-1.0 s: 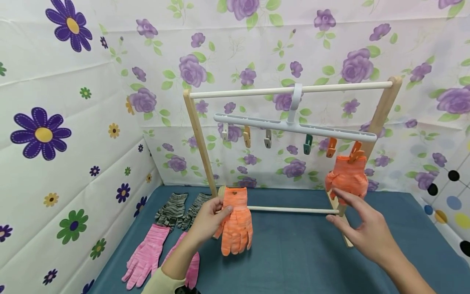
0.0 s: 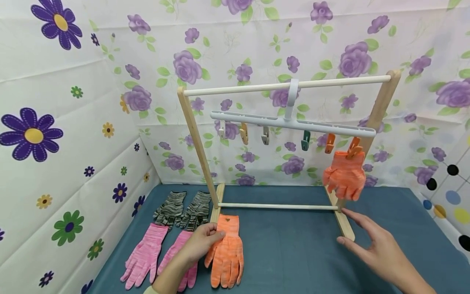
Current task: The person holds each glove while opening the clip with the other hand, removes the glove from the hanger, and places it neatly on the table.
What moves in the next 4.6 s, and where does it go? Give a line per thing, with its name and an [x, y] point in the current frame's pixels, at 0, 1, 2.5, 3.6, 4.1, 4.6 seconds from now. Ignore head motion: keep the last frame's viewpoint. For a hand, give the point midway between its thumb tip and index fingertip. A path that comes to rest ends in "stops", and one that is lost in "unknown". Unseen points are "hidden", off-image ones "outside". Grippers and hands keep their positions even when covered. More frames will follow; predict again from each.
orange glove: [227, 250] [226, 259] [220, 243] stops
left hand: [223, 229] [221, 236] [232, 204] [281, 180] [306, 170] [325, 160]
right hand: [333, 219] [332, 230] [355, 219] [369, 193] [370, 183] [367, 173]

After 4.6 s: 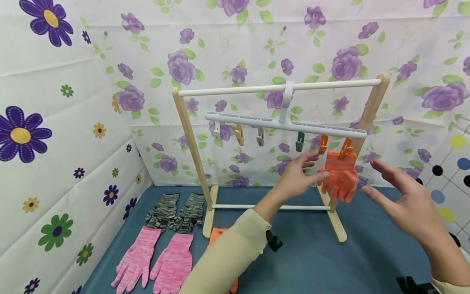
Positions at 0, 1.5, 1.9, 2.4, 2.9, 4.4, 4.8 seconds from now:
orange glove: [340, 176] [345, 189] [344, 188] [341, 189] [335, 192] [295, 202] [283, 204]
left hand: [319, 161] [336, 173] [335, 173] [332, 175] [328, 178] [289, 187] [277, 188]
right hand: [359, 174] [343, 156] [343, 153] [344, 152] [345, 150] [348, 154] [346, 162]

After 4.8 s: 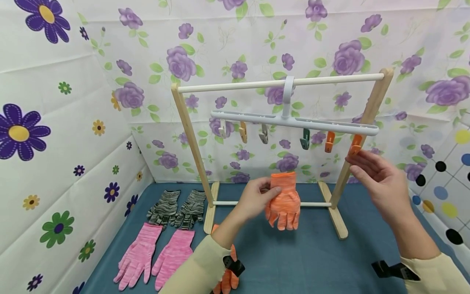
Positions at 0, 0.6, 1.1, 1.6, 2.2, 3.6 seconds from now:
orange glove: [283, 201] [270, 212] [260, 225] [259, 242] [259, 251] [261, 256]
left hand: [278, 185] [264, 196] [255, 208] [254, 223] [246, 230] [251, 227]
right hand: [348, 159] [338, 177] [331, 194] [329, 207] [326, 221] unknown

